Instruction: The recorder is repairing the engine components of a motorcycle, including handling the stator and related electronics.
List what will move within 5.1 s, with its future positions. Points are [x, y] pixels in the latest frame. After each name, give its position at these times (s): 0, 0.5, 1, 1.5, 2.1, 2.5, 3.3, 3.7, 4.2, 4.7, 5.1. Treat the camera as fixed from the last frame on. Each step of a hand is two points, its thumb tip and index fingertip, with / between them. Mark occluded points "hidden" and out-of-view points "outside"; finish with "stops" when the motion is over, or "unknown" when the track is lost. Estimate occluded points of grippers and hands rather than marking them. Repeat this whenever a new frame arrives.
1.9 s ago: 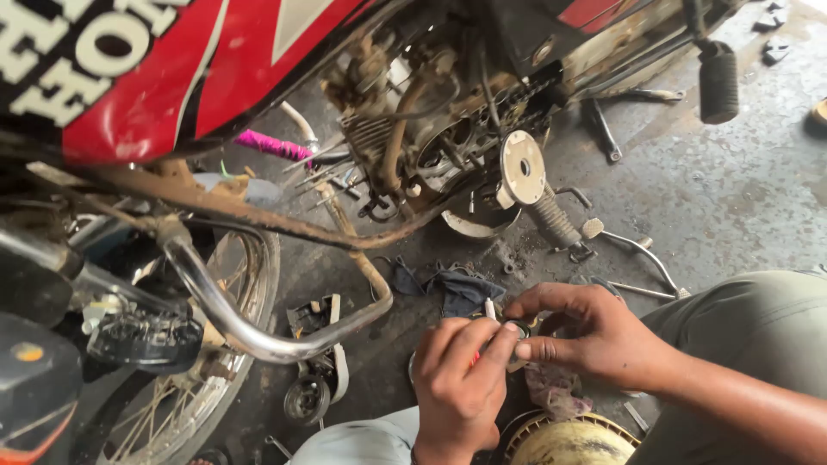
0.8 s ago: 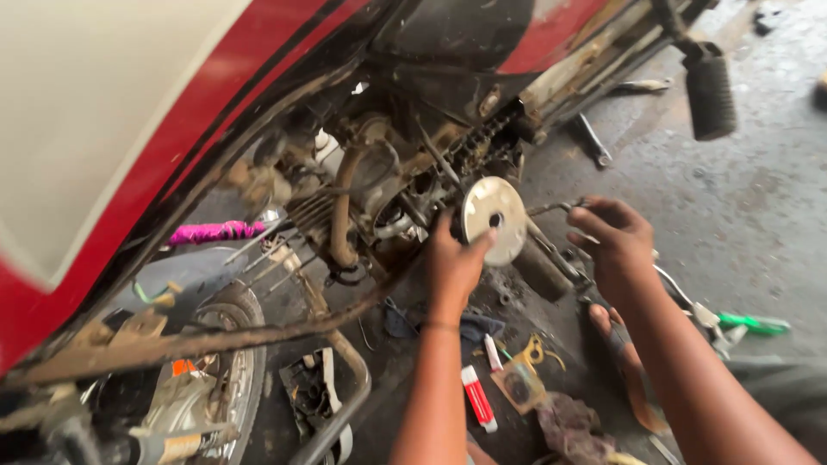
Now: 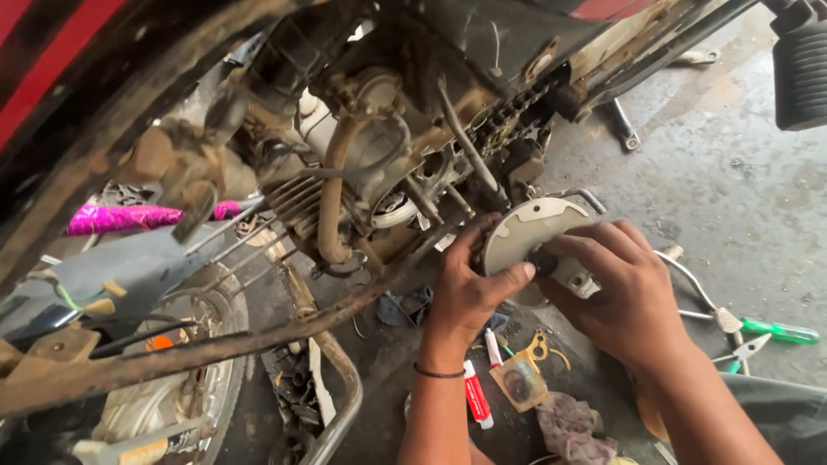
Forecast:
round metal stator plate: [539, 248] [532, 262] [532, 262] [528, 266] [518, 259] [511, 254] [506, 253] [504, 250] stops
small black oil seal: [543, 262] [533, 267] [534, 263] [531, 266] [522, 260] [517, 255] [510, 255] stops
left hand: [524, 267]/[507, 218] [518, 274]/[501, 225] [514, 266]/[500, 225] [515, 265]/[505, 232] [508, 256]/[495, 227] [499, 259]/[489, 226] [506, 268]/[479, 220] [507, 243]/[482, 220] [507, 240]/[486, 224] [497, 254]/[481, 221] [502, 263]/[485, 219]
right hand: [543, 283]/[547, 248] [540, 290]/[545, 250] [554, 258]/[562, 227] [549, 257]/[559, 231] [536, 250]/[544, 220] [536, 249]/[541, 217] [526, 252]/[533, 214] [522, 248]/[526, 215] [518, 246]/[525, 218] [526, 251]/[527, 214] [522, 259]/[528, 208]

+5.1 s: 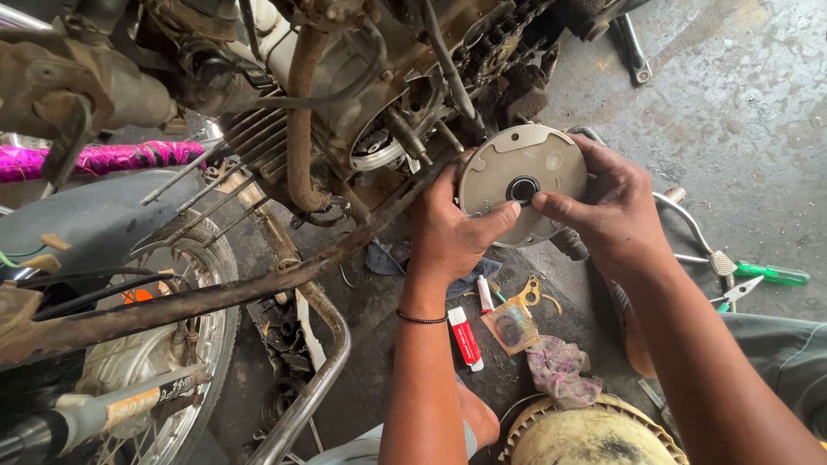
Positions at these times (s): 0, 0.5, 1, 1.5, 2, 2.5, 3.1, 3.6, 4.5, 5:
left hand: [512, 206]/[495, 156] [513, 203]/[497, 156] [509, 200]/[491, 154] [506, 192]/[497, 157] [507, 191]/[491, 153] [525, 179]/[487, 160] [523, 177]/[488, 160] [520, 201]/[479, 154] [507, 210]/[478, 154] [502, 205]/[477, 152]
right hand: [536, 202]/[545, 144] [537, 201]/[551, 141] [532, 206]/[548, 141] [516, 206]/[547, 139] [538, 196]/[558, 139] [535, 192]/[543, 144] [533, 191]/[542, 144] [533, 194]/[535, 143] [531, 196]/[536, 142] [521, 205]/[533, 140]

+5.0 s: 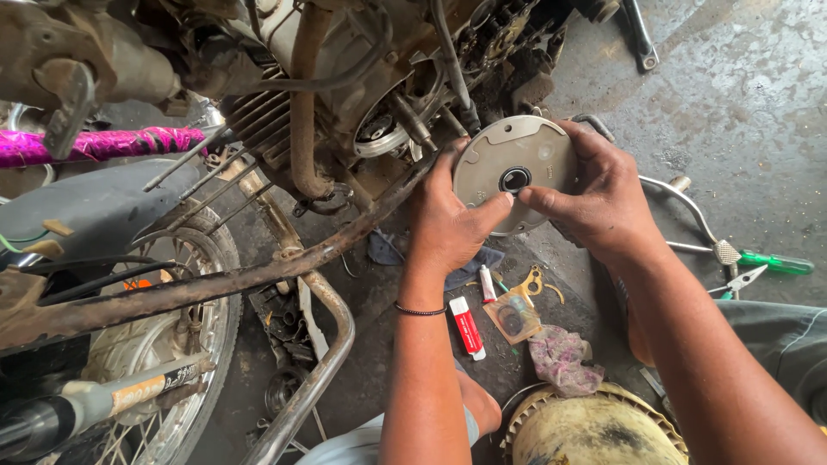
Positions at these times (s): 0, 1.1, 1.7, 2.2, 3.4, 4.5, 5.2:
left hand: [506, 195]/[481, 141] [499, 186]/[482, 144] [486, 186]/[482, 151] [496, 170]/[485, 140] [508, 200]/[468, 137] [480, 194]/[480, 155] [491, 193]/[481, 156]
right hand: [525, 196]/[538, 129] [519, 200]/[539, 129] [531, 182]/[537, 132] [511, 175]/[538, 128] [523, 192]/[532, 132] [530, 185]/[523, 146] [534, 177]/[526, 137]

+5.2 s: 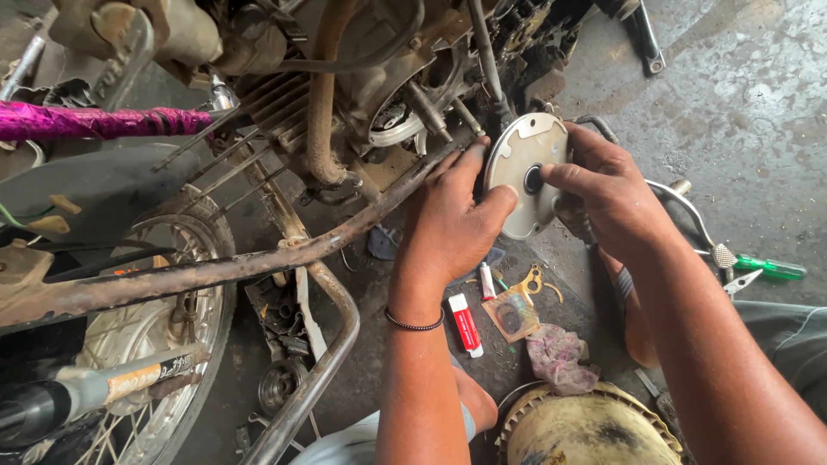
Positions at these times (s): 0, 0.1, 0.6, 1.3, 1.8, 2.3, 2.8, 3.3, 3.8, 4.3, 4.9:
round metal stator plate: [527, 177] [528, 176] [519, 174] [510, 151] [507, 142] [507, 142] [507, 142] [507, 142] [493, 150] [477, 184] [455, 192]
small black oil seal: [534, 180] [536, 179] [520, 177] [509, 158] [504, 147] [504, 147] [504, 147] [504, 147] [494, 155] [478, 183] [459, 187]
small red and white sealant tube: [486, 280] [486, 280] [486, 280] [486, 280] [486, 280] [486, 280] [491, 273] [477, 272] [484, 282] [491, 294] [569, 279]
dirty pinkish rag: [561, 358] [561, 358] [561, 358] [561, 358] [561, 358] [519, 342] [550, 337] stops
left hand: [508, 185]/[497, 149] [508, 185]/[498, 149] [488, 170]/[486, 135] [488, 183]/[459, 130] [497, 260]/[484, 247] [511, 355]/[510, 343] [514, 347]/[507, 335] [422, 240]/[411, 223] [430, 180]/[448, 159] [403, 194]/[397, 172] [379, 171]/[385, 168]
right hand: [548, 173]/[539, 133] [547, 170]/[539, 133] [538, 186]/[535, 132] [561, 176]/[566, 129] [508, 326]/[508, 322] [520, 353]/[540, 351] [485, 294]/[498, 281] [477, 287]/[484, 274] [482, 282]/[492, 273] [494, 314]/[484, 282] [588, 325]/[570, 263]

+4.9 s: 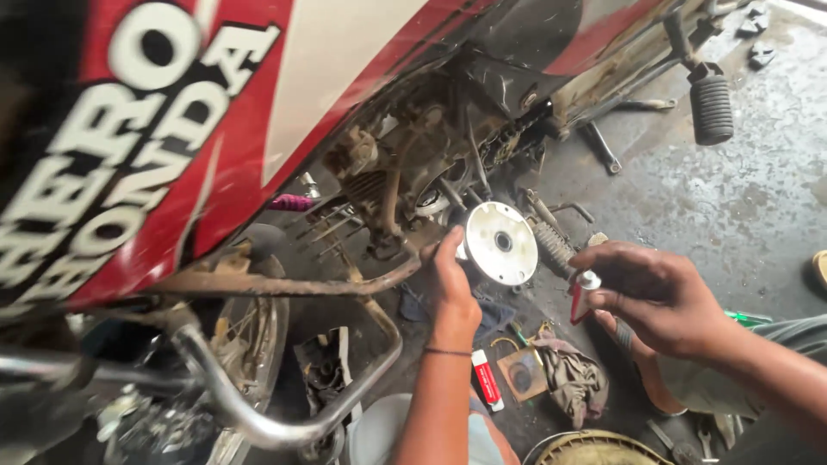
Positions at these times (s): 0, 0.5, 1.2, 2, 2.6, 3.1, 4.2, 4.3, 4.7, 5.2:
round metal stator plate: [500, 244] [496, 240] [494, 237] [498, 236] [498, 234] [479, 234] stops
small black oil seal: [503, 240] [499, 238] [499, 236] [502, 234] [503, 230] [482, 233] stops
small red and white sealant tube: [581, 296] [586, 285] [539, 303] [532, 317] [548, 324] [532, 294] hidden hidden hidden hidden
left hand: [454, 232]/[453, 234] [449, 228]/[448, 229] [448, 225]/[450, 224] [452, 227]/[451, 224] [465, 227]/[456, 227] [426, 215]/[434, 220] [434, 207]/[435, 220] stops
right hand: [594, 303]/[577, 269] [593, 275]/[583, 253] [541, 304]/[517, 240] [533, 319]/[514, 243] [535, 312]/[505, 248] [537, 296]/[505, 216] [525, 292]/[479, 215] [523, 293]/[476, 215] [519, 302]/[473, 225] [531, 288]/[482, 215]

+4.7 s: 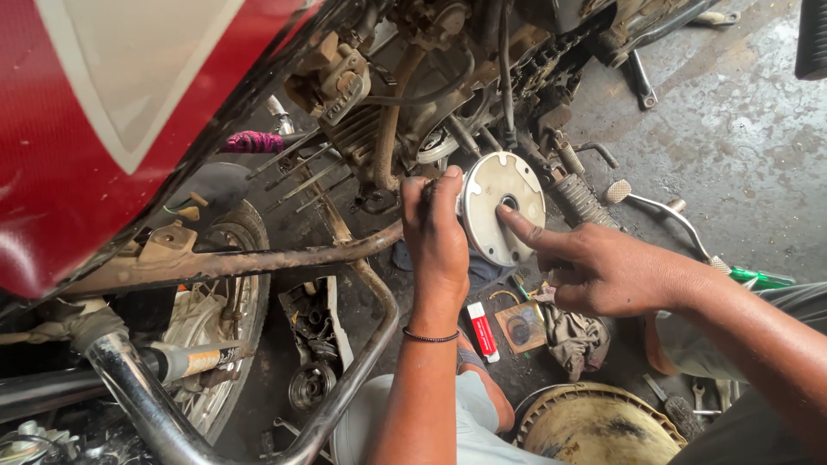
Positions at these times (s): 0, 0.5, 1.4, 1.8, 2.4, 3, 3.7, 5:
round metal stator plate: [501, 209] [504, 209] [499, 208] [499, 206] [503, 207] [503, 206] [503, 208] [533, 211]
small red and white sealant tube: hidden hidden hidden hidden hidden hidden [607, 258] [611, 181]
left hand: [446, 173]/[446, 183] [449, 174]/[447, 186] [440, 176]/[442, 184] [444, 175]/[440, 177] [447, 181]/[445, 182] [450, 182]/[448, 181] [460, 185]/[448, 181] [558, 238]/[526, 186]
right hand: [550, 303]/[498, 196] [564, 283]/[513, 186] [562, 299]/[514, 200] [558, 308]/[506, 214] [568, 275]/[528, 173] [554, 292]/[501, 200] [596, 267]/[588, 170] [605, 199]/[595, 174]

